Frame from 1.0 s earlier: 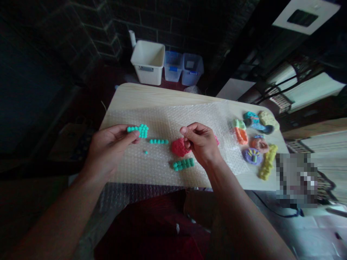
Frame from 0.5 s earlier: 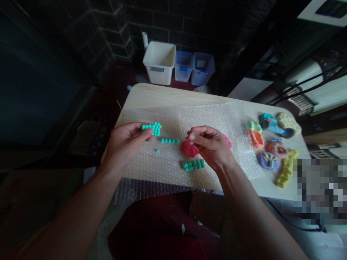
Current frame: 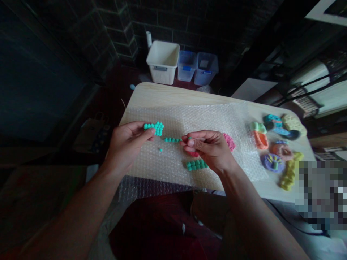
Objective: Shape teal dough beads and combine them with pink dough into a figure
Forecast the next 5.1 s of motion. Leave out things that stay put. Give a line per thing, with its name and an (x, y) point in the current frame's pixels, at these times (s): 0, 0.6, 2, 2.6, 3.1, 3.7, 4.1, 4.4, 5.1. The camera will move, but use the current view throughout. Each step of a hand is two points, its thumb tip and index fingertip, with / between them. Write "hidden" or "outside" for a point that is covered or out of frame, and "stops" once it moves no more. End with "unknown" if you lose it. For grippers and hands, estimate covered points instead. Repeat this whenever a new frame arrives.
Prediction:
small teal dough bead: hidden hidden (184, 140) (186, 143) (190, 141) (194, 138) (197, 136) hidden hidden
right hand: (188, 143)/(189, 135) (188, 140)/(191, 142) (184, 143)/(183, 138) (185, 146)/(187, 143) (184, 145)/(188, 146) (185, 142)/(190, 140) (198, 128)/(191, 141) (192, 138)/(191, 135) (199, 128)/(194, 137)

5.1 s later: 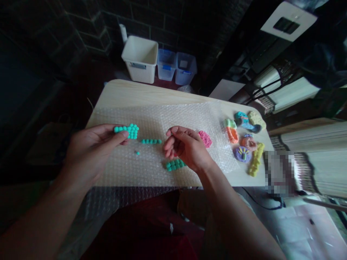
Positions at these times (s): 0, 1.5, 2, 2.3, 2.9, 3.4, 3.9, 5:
teal dough bead cluster: (128, 131) (129, 131) (133, 132) (142, 142) (145, 146) stops
small teal dough bead: hidden (177, 135) (168, 135) (162, 135) (149, 143) (147, 143) (147, 146) (145, 146)
left hand: (130, 134)/(128, 130) (130, 132)/(129, 131) (134, 134)/(132, 132) (145, 145)/(146, 140) (150, 149)/(151, 145) (150, 150)/(150, 146) (153, 153)/(149, 146) (150, 152)/(149, 147)
right hand: (172, 127)/(168, 137) (179, 119)/(175, 143) (165, 134)/(164, 133) (158, 140)/(161, 134) (150, 146)/(147, 145) (147, 147)/(149, 145) (142, 150)/(149, 147) (144, 149)/(149, 148)

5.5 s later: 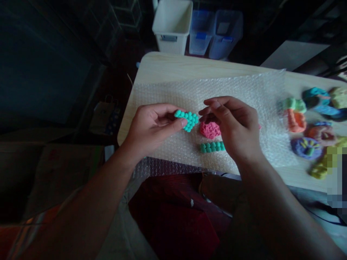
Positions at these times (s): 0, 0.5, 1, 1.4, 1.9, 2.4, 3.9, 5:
teal dough bead cluster: (188, 119) (152, 90) (153, 91) (166, 96) (179, 108) (179, 110) (182, 113) (185, 114)
left hand: (189, 121)/(187, 117) (150, 92)/(147, 90) (152, 92)/(149, 91) (165, 96)/(162, 96) (179, 107)/(175, 106) (181, 106)/(177, 106) (184, 109)/(182, 111) (187, 113)/(184, 116)
right hand: (209, 102)/(204, 106) (177, 130)/(172, 129) (177, 128)/(176, 135) (193, 112)/(192, 115) (214, 103)/(218, 100) (218, 98)/(220, 103) (218, 93)/(216, 99) (213, 100)/(213, 107)

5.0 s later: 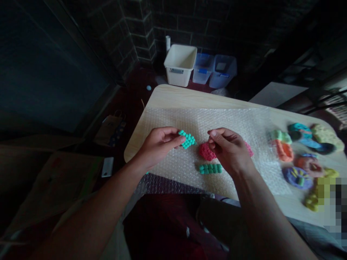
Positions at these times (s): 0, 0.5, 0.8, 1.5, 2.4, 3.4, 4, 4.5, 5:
right hand: (210, 131)/(210, 135) (210, 137)/(212, 134) (212, 134)/(207, 131) (214, 132)/(219, 142) (208, 132)/(205, 128) (209, 133)/(205, 130) (207, 131)/(202, 143) (205, 131)/(200, 132) (206, 133)/(203, 132)

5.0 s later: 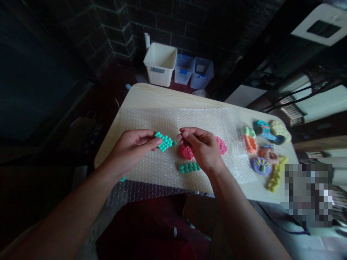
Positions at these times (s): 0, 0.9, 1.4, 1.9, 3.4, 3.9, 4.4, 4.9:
right hand: (181, 133)/(180, 132) (181, 138)/(186, 136) (186, 131)/(184, 127) (181, 138)/(186, 134) (186, 134)/(191, 135) (192, 128)/(191, 133) (192, 126)/(189, 125) (193, 129)/(195, 129)

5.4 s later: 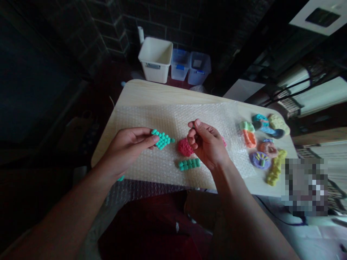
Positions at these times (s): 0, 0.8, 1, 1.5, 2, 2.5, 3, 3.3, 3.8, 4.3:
teal dough bead cluster: (162, 139) (161, 140) (162, 139) (162, 139) (161, 139) (162, 139) (163, 140) (165, 144) stops
small teal dough bead: hidden (187, 131) (188, 131) (188, 129) (187, 136) (185, 132) (184, 129) (170, 135) hidden hidden
left hand: (162, 138)/(160, 139) (162, 137)/(161, 139) (162, 137)/(162, 139) (163, 138)/(161, 140) (162, 138)/(162, 139) (162, 138)/(161, 139) (163, 138)/(163, 141) (168, 146)/(165, 145) (169, 145)/(167, 145) (169, 145)/(165, 148)
right hand: (194, 119)/(189, 126) (183, 134)/(187, 127) (186, 129)/(182, 128) (188, 132)/(184, 125) (180, 141)/(188, 134) (179, 135)/(179, 131) (181, 132)/(184, 128) (169, 137)/(167, 133) (166, 139)/(161, 136) (166, 139)/(166, 141)

